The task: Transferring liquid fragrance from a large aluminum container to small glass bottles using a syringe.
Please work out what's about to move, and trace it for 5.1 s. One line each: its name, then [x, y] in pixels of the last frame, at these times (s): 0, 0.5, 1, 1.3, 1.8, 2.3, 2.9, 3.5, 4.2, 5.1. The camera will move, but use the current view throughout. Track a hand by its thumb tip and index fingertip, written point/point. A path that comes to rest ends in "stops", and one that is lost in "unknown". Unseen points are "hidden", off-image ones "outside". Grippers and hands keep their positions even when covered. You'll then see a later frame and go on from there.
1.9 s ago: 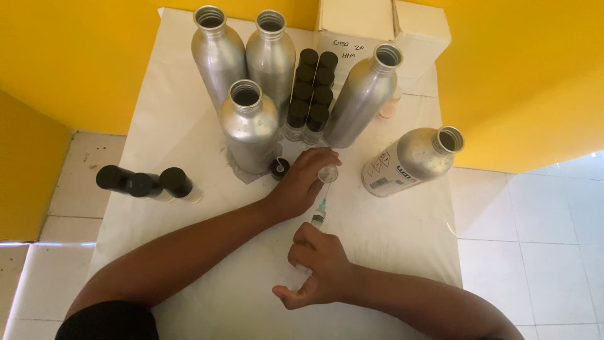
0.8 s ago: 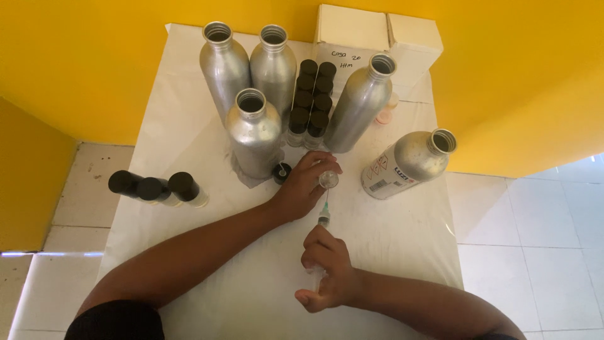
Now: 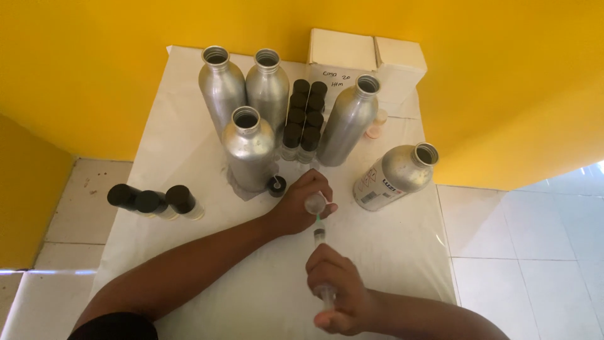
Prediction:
plastic syringe with green needle hub: [323, 260] [323, 262] [310, 249] [316, 245] [314, 243] [312, 246] [314, 250] [319, 252] [319, 240] [487, 125]
small clear glass bottle: [315, 203] [324, 201] [317, 189] [321, 190] [321, 189] [322, 189] [320, 186] [322, 186] [326, 185] [326, 179]
left hand: [334, 208]/[327, 202] [342, 216]/[337, 194] [329, 200]/[332, 176] [331, 205]/[326, 177] [330, 203]/[337, 179] [337, 206]/[337, 174] [337, 204]/[333, 172] [338, 203]/[333, 170] [339, 198]/[332, 172] [340, 189]/[338, 184]
right hand: [316, 317]/[314, 293] [297, 314]/[311, 295] [287, 303]/[302, 280] [290, 297]/[303, 274] [291, 298]/[305, 265] [289, 304]/[301, 273] [289, 299]/[305, 281] [295, 303]/[308, 287] [304, 266]/[304, 242] [540, 127]/[512, 97]

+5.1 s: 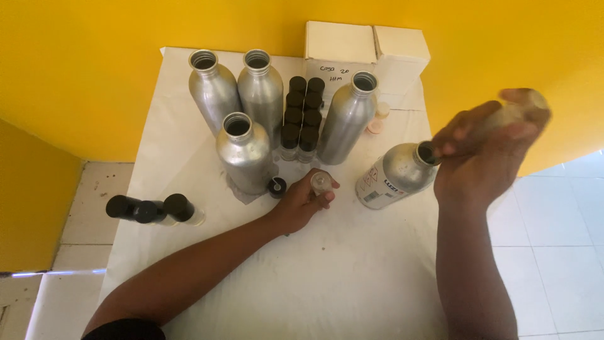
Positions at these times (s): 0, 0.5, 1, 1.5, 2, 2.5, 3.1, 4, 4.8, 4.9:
plastic syringe with green needle hub: [481, 129] [456, 139] [461, 136] [457, 145] [444, 144] [456, 141] [464, 142] [313, 281] [318, 262] [317, 261]
left hand: [334, 194]/[333, 188] [334, 199]/[334, 190] [333, 199]/[332, 190] [333, 200]/[332, 191] [332, 193]/[330, 192] [331, 193]/[329, 192] [333, 195]/[328, 195] [322, 203]/[329, 182] stops
right hand: [539, 132]/[510, 97] [471, 121]/[481, 121] [480, 114]/[492, 117] [482, 127]/[482, 131] [469, 130]/[461, 120] [485, 127]/[467, 111] [505, 127]/[486, 110] [285, 303]/[276, 304] [287, 292]/[290, 283] [288, 299]/[294, 283]

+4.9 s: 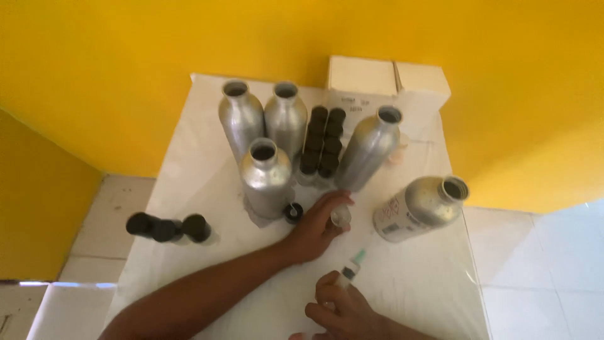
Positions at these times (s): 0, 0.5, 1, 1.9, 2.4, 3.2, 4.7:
plastic syringe with green needle hub: [336, 291] [340, 293] [341, 286] [341, 281] [337, 282] [341, 281] [504, 180]
left hand: [344, 229]/[352, 206] [345, 221]/[349, 196] [347, 219]/[349, 195] [345, 225]/[350, 196] [345, 224]/[345, 189] [344, 227]/[346, 191] [333, 202]/[352, 209]
right hand: [305, 331]/[311, 313] outside/[327, 323] outside/[329, 313] [326, 339]/[331, 310] outside/[330, 313] outside/[335, 316] [556, 176]/[551, 148]

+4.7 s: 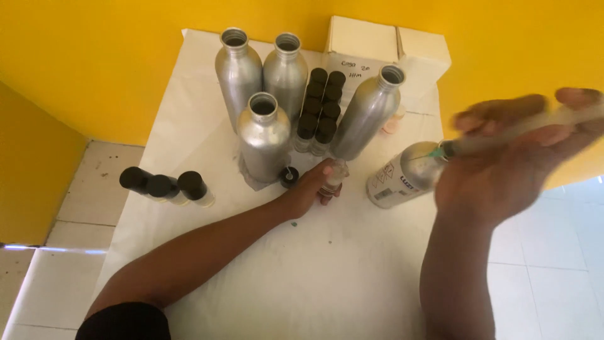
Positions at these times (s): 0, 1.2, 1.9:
plastic syringe with green needle hub: [510, 133] [419, 146] [466, 126]
small clear glass bottle: [335, 176] [338, 185] [338, 188]
left hand: [327, 165]/[346, 174] [332, 175]/[337, 194] [348, 203]/[350, 180]
right hand: [566, 126]/[564, 97] [483, 129]/[426, 154] [538, 114]/[479, 103]

